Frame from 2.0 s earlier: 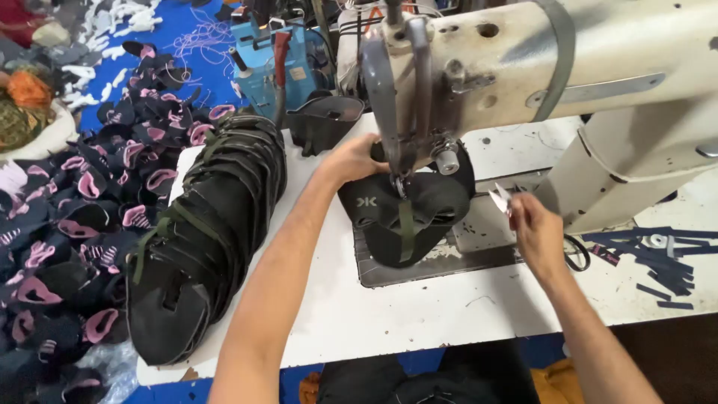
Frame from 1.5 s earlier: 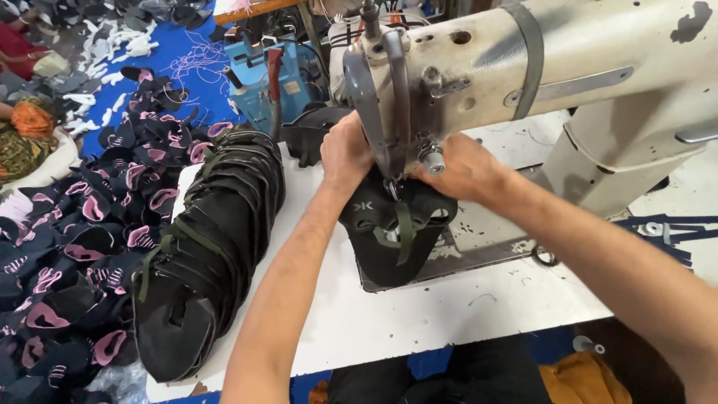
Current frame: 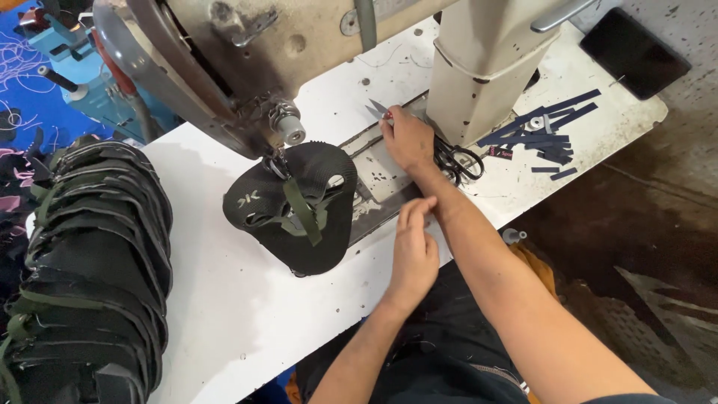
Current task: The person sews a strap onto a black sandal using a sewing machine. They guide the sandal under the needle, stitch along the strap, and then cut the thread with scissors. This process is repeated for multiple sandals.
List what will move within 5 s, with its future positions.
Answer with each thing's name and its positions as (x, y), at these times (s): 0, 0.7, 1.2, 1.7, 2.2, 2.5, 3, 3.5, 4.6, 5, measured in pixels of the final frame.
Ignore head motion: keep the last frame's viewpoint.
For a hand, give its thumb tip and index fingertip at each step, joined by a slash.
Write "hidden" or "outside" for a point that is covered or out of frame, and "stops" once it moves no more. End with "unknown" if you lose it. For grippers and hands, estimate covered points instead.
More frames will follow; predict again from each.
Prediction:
black sandal upper with green strap: (294, 209) (294, 209) (294, 209) (294, 209) (288, 220) (293, 224) (287, 214) (286, 211) (282, 220) (280, 224)
red thread snips: (381, 112) (381, 111) (378, 112) (365, 128) (346, 148) (327, 168) stops
left hand: (424, 235)/(433, 199) (423, 225)/(429, 189) (431, 245)/(437, 207) (427, 309)/(438, 286) (251, 219)/(239, 198) (251, 219)/(244, 201) (257, 231)/(256, 224) (242, 214)/(246, 204) (245, 219)/(250, 214) (241, 227)/(247, 217)
right hand: (382, 121)/(389, 116) (380, 120)/(389, 115) (378, 120)/(387, 116) (368, 133)/(377, 121) (282, 176)/(286, 152) (276, 182)/(276, 152) (272, 172)/(268, 147) (279, 185)/(268, 142) (329, 142)/(311, 112) (505, 102)/(523, 71)

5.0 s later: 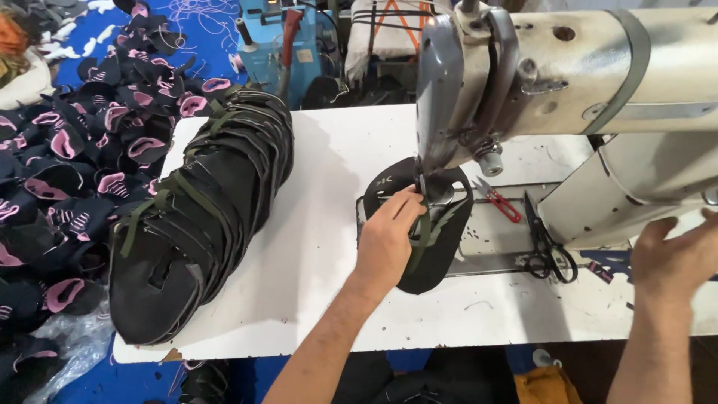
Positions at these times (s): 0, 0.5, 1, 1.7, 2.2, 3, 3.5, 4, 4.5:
black sandal upper with green strap: (424, 224) (407, 223) (415, 205) (418, 210) (433, 204) (428, 185) (408, 164) (390, 173) (383, 170)
left hand: (407, 211)/(419, 207) (406, 164)/(402, 159) (408, 188)/(398, 184) (366, 193)/(359, 184) (401, 234)/(409, 229) (403, 200)/(406, 185) (410, 208)/(409, 181) (418, 223)/(404, 195) (409, 231)/(384, 204)
right hand: (669, 220)/(710, 203) (662, 214)/(688, 201) (672, 212)/(686, 201) (647, 222)/(706, 191) (608, 209)/(679, 174) (454, 213)/(442, 187) (468, 212)/(451, 167) (645, 214)/(616, 181) (628, 208)/(613, 200)

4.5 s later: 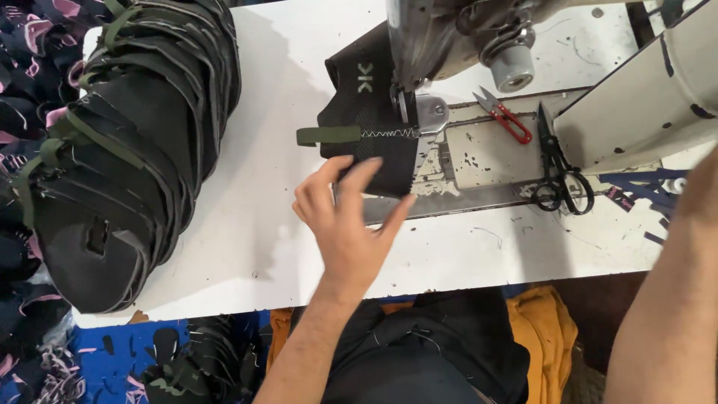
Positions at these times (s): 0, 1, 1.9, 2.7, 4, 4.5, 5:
black sandal upper with green strap: (368, 112) (385, 120) (388, 112) (383, 122) (426, 165) (422, 168) (437, 170)
left hand: (406, 197)/(370, 163) (396, 135)/(392, 131) (380, 120)/(360, 99) (368, 134)/(352, 114) (390, 171)/(379, 129) (389, 156)/(383, 112) (414, 168)/(389, 120)
right hand: (715, 149)/(695, 137) (453, 150)/(470, 123) (456, 130)/(459, 93) outside (455, 148)/(467, 122) (469, 145)/(457, 119) (461, 149)/(462, 109)

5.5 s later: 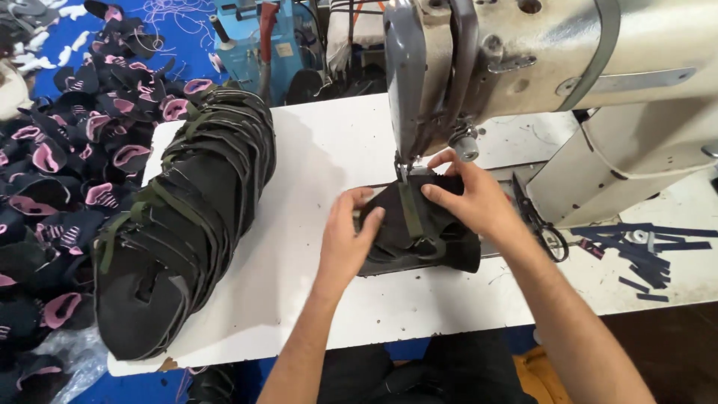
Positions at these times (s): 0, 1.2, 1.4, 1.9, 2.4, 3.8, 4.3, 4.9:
black sandal upper with green strap: (417, 222) (422, 218) (425, 216) (424, 207) (426, 204) (433, 203) (419, 195) (408, 198)
left hand: (382, 209)/(376, 200) (409, 232)/(415, 222) (407, 222)/(414, 214) (406, 215)/(413, 208) (401, 200)/(409, 192) (400, 194)/(408, 186) (383, 157)/(375, 149) (397, 172)/(386, 164)
right hand: (426, 192)/(433, 166) (425, 187)/(427, 167) (426, 181)/(431, 162) (425, 173)/(430, 157) (422, 163)/(424, 147) (656, 172)/(663, 160) (464, 213)/(465, 177) (428, 167)/(425, 158)

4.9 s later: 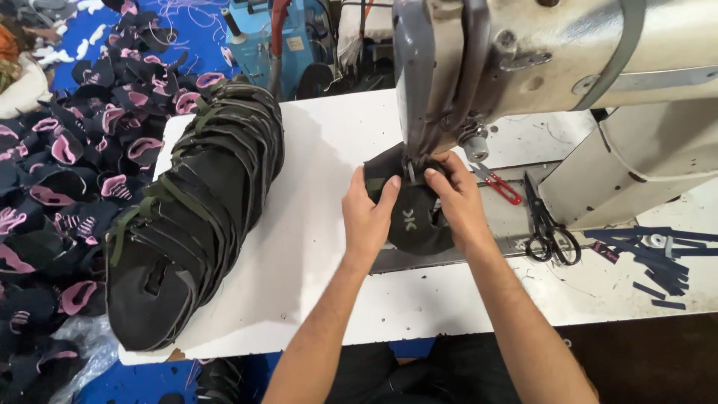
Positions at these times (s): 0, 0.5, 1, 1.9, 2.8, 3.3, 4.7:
black sandal upper with green strap: (409, 204) (405, 203) (424, 197) (418, 176) (409, 169) (389, 155) (389, 155)
black sandal upper with green strap: (150, 286) (150, 286) (150, 286) (150, 286) (150, 286) (150, 286) (348, 253)
left hand: (398, 178)/(387, 170) (391, 181)/(379, 178) (383, 216)/(394, 217) (392, 195)/(396, 198) (390, 191)/(396, 191) (154, 263)/(139, 264) (364, 283)/(351, 261)
right hand: (429, 172)/(426, 164) (425, 170)/(421, 165) (479, 147)/(474, 141) (448, 218)/(419, 198) (681, 216)/(700, 199) (324, 311)/(307, 292) (433, 304)/(433, 301)

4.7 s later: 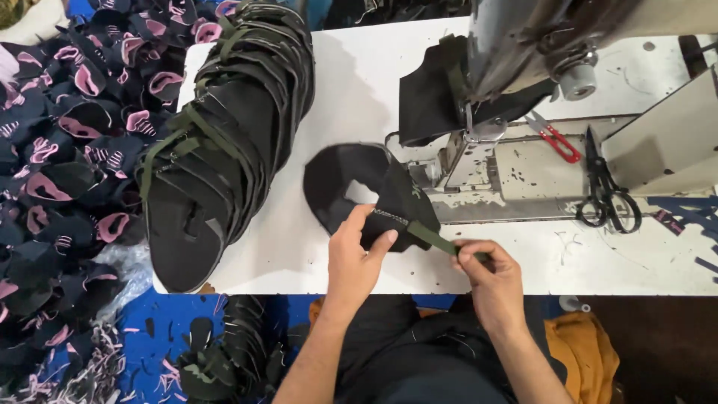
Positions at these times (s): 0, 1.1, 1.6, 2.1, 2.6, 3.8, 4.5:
black sandal upper with green strap: (454, 95) (454, 95) (454, 95) (454, 95) (445, 14) hidden hidden
black sandal upper with green strap: (372, 196) (473, 170) (473, 154) (478, 155) (478, 155) (456, 162) (458, 158)
red thread snips: (554, 138) (554, 138) (554, 138) (540, 118) (564, 66) hidden hidden
left hand: (391, 231)/(377, 206) (469, 149)/(455, 124) (455, 103)/(452, 100) (448, 45)/(421, 7) (463, 43)/(430, 2) (452, 171)/(462, 163) (454, 152)/(463, 144)
right hand: (463, 254)/(463, 251) (494, 134)/(509, 123) (501, 97)/(508, 105) (560, 130)/(567, 113) (579, 59)/(596, 46) (482, 130)/(488, 98) (479, 100)/(481, 77)

